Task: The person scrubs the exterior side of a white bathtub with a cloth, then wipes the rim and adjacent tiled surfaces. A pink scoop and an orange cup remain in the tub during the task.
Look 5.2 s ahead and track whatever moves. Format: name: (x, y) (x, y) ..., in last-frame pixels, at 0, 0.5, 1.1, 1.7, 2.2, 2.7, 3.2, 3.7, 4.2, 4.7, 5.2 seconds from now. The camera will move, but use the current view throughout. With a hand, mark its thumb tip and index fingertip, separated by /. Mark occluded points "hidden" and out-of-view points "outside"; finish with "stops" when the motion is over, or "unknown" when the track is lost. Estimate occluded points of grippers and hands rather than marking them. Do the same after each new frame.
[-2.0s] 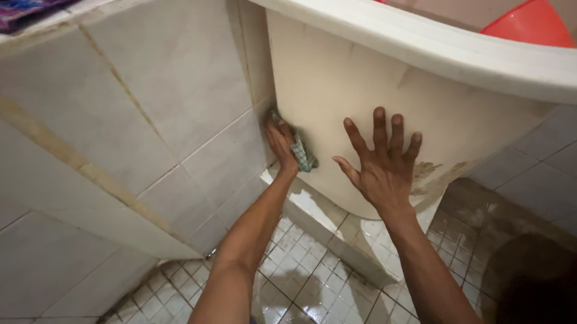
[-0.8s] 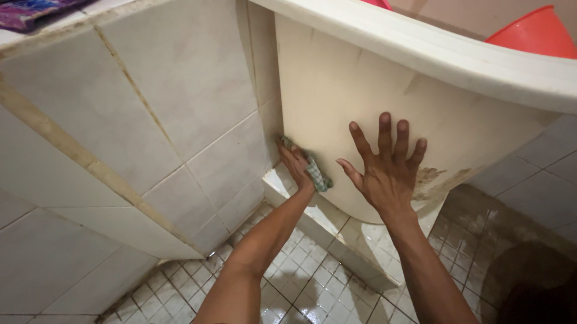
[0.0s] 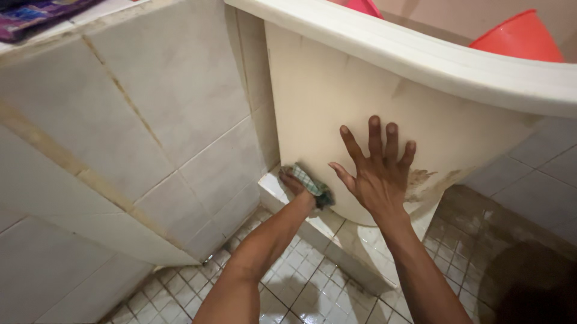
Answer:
green checkered cloth: (309, 184) (317, 170) (315, 145) (312, 129) (312, 158) (316, 142) (313, 124) (308, 99) (310, 104) (313, 140) (311, 104)
left hand: (286, 169)/(281, 164) (294, 158)/(284, 153) (294, 125)/(276, 121) (301, 112)/(276, 101) (289, 137)/(273, 135) (296, 120)/(275, 119) (301, 104)/(275, 94) (306, 79)/(278, 57) (312, 96)/(284, 70) (311, 127)/(284, 110) (314, 93)/(285, 67)

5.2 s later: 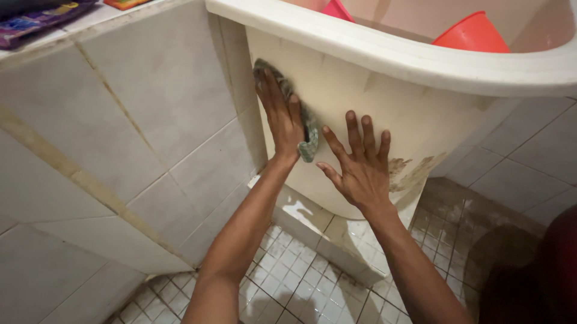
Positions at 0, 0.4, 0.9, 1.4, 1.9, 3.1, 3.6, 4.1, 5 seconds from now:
green checkered cloth: (294, 106) (294, 114) (289, 92) (292, 87) (298, 88) (300, 110) (301, 101) (304, 137) (301, 101)
left hand: (296, 95)/(267, 72) (296, 105)/(270, 81) (291, 81)/(265, 50) (296, 73)/(270, 42) (302, 70)/(279, 36) (307, 102)/(293, 74) (310, 87)/(297, 56) (314, 130)/(302, 106) (309, 88)/(293, 57)

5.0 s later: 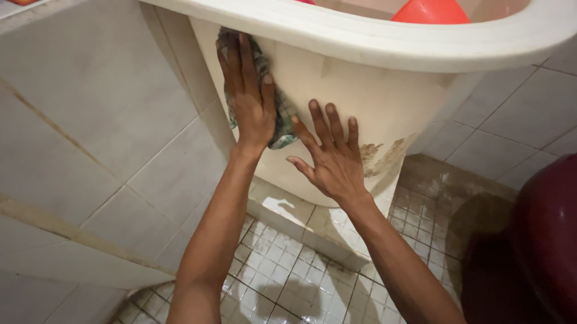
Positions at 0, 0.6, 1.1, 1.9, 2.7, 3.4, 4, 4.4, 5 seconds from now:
green checkered cloth: (260, 90) (271, 117) (262, 98) (267, 134) (267, 134) (259, 110) (265, 146) (265, 135) (268, 153)
left hand: (267, 75)/(244, 40) (281, 108)/(258, 83) (276, 90)/(256, 59) (283, 127)/(263, 102) (275, 125)/(254, 103) (273, 105)/(247, 79) (275, 138)/(251, 120) (273, 127)/(248, 107) (269, 144)/(243, 131)
right hand: (288, 158)/(294, 117) (282, 161)/(290, 115) (279, 159)/(286, 115) stops

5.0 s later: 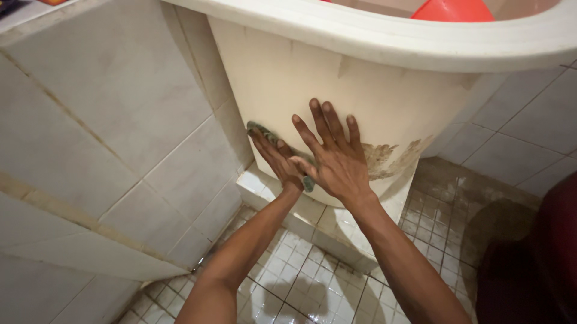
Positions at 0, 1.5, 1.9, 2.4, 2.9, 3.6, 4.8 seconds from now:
green checkered cloth: (279, 152) (294, 180) (305, 186) (302, 165) (298, 147) (303, 165) (310, 161)
left hand: (281, 143)/(256, 130) (271, 164)/(264, 163) (306, 157)/(280, 165) (318, 151)/(281, 149) (318, 143)/(283, 125) (305, 156)/(278, 146) (315, 152)/(286, 139)
right hand: (291, 159)/(295, 116) (294, 162)/(296, 123) (295, 162)/(295, 123) (298, 160)/(300, 120) (305, 156)/(317, 114) stops

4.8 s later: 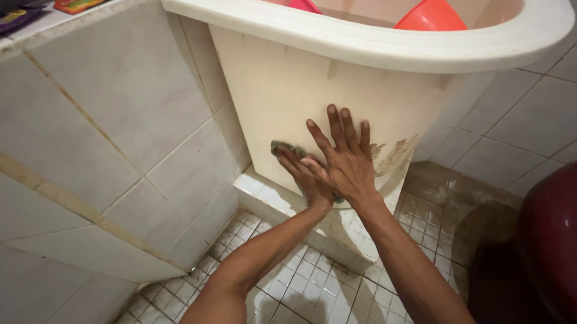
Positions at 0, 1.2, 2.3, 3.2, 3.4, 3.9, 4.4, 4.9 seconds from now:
green checkered cloth: (304, 166) (290, 119) (290, 132) (293, 101) (295, 108) (293, 106) (293, 106) (294, 134)
left hand: (308, 157)/(280, 145) (315, 117)/(297, 89) (311, 127)/(304, 100) (314, 78)/(304, 46) (316, 95)/(304, 64) (314, 97)/(296, 66) (311, 99)/(308, 66) (315, 130)/(322, 111)
right hand: (301, 161)/(309, 121) (303, 166)/(313, 123) (316, 152)/(331, 115) (319, 153)/(332, 116) stops

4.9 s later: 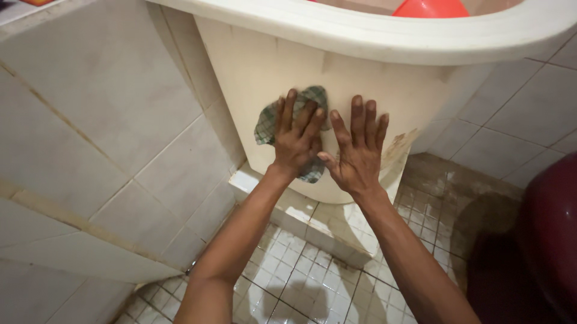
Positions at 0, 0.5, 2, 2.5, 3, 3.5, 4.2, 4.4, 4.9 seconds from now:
green checkered cloth: (292, 131) (304, 119) (327, 112) (307, 136) (311, 132) (307, 167) (306, 164) (301, 172) (296, 184)
left hand: (314, 125)/(322, 107) (338, 119)/(339, 97) (354, 103)/(340, 78) (330, 130)/(328, 106) (335, 129)/(328, 103) (327, 169)/(332, 153) (323, 165)/(332, 151) (320, 173)/(329, 159) (307, 192)/(326, 184)
right hand: (318, 154)/(333, 112) (323, 155)/(340, 110) (357, 159)/(378, 109) (344, 152)/(367, 106) (342, 152)/(365, 106) (341, 152)/(366, 106) (339, 152)/(359, 106) stops

